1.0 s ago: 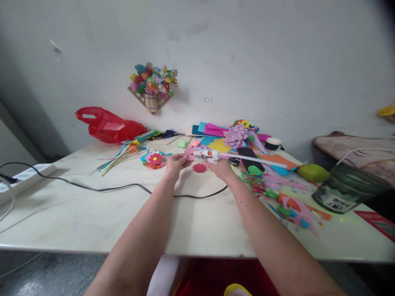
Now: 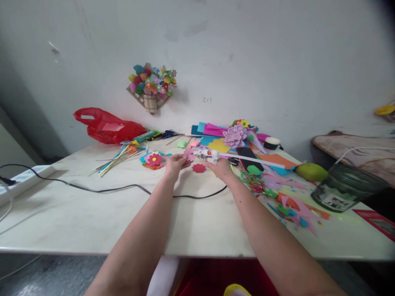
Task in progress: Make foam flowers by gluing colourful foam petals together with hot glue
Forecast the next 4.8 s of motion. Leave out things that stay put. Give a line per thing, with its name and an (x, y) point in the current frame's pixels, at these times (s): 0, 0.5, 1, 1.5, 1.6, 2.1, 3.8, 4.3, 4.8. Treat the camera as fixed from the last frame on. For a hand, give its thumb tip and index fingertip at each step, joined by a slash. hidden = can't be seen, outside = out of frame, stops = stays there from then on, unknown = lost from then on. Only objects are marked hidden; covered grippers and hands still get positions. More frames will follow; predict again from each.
pink foam flower: (189, 154) (189, 154) (189, 154) (189, 154) (189, 154) (190, 151) (189, 150) (189, 150) (178, 144)
left hand: (189, 156)/(186, 157) (189, 156)/(186, 157) (189, 156)/(186, 157) (190, 156)/(187, 158) (189, 156)/(187, 158) (187, 156)/(186, 155) (187, 154)/(188, 154) (186, 154)/(186, 154) (177, 149)/(175, 149)

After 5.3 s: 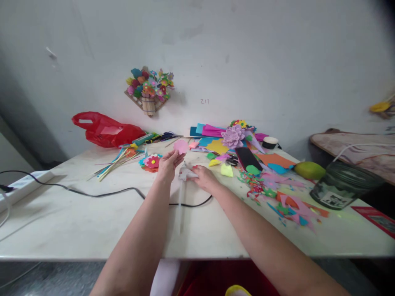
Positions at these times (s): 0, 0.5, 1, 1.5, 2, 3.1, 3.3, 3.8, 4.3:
pink foam flower: (181, 146) (188, 151) (191, 153) (193, 154) (199, 157) (202, 161) stops
left hand: (180, 151)/(179, 151) (186, 155)/(185, 154) (187, 156)/(188, 155) (190, 157)/(189, 158) (196, 160)/(195, 160) (199, 162)/(198, 162) (199, 162)/(197, 162) (199, 161)/(201, 161) (200, 162)/(202, 162)
right hand: (191, 178)/(189, 171) (211, 165)/(209, 166) (211, 172)/(211, 173) (211, 162)/(209, 161) (209, 156)/(208, 156) (204, 157)/(201, 154) (209, 153)/(206, 151) (206, 156)/(205, 162) (204, 158)/(209, 164)

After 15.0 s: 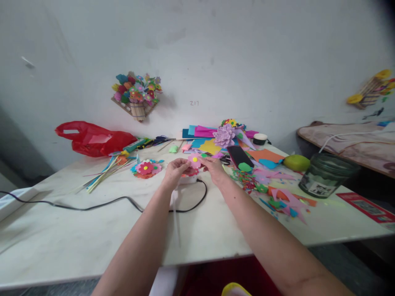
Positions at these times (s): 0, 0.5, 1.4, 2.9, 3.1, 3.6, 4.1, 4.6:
pink foam flower: (195, 160) (196, 162) (185, 153) hidden (147, 166) stops
small yellow foam circle: (195, 160) (196, 161) (185, 153) hidden (147, 166) stops
red foam flower cutout: (193, 172) (193, 172) (193, 172) (193, 172) (193, 172) (193, 172) (191, 172) (200, 169)
left hand: (192, 162)/(191, 165) (193, 164)/(192, 167) (181, 158)/(181, 160) (154, 158)/(156, 158) (168, 158)/(170, 161) (188, 167)/(187, 171) (183, 163)/(184, 168) (184, 162)/(185, 168)
right hand: (199, 157)/(199, 163) (200, 157)/(200, 162) (211, 151)/(210, 156) (207, 155)/(207, 164) (203, 165)/(201, 162) (200, 169)/(198, 167) (192, 176)/(185, 171) (201, 172)/(198, 170)

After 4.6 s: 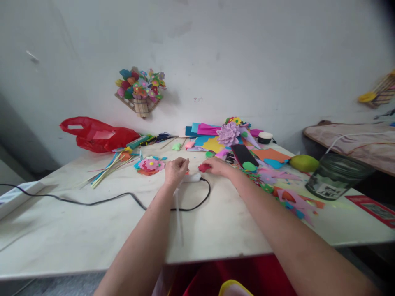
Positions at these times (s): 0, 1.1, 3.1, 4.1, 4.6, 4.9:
right hand: (204, 171)/(201, 168) (206, 167)/(207, 169) (208, 171)/(204, 167) (207, 166)/(207, 161) (203, 174)/(207, 171) (205, 173)/(206, 170)

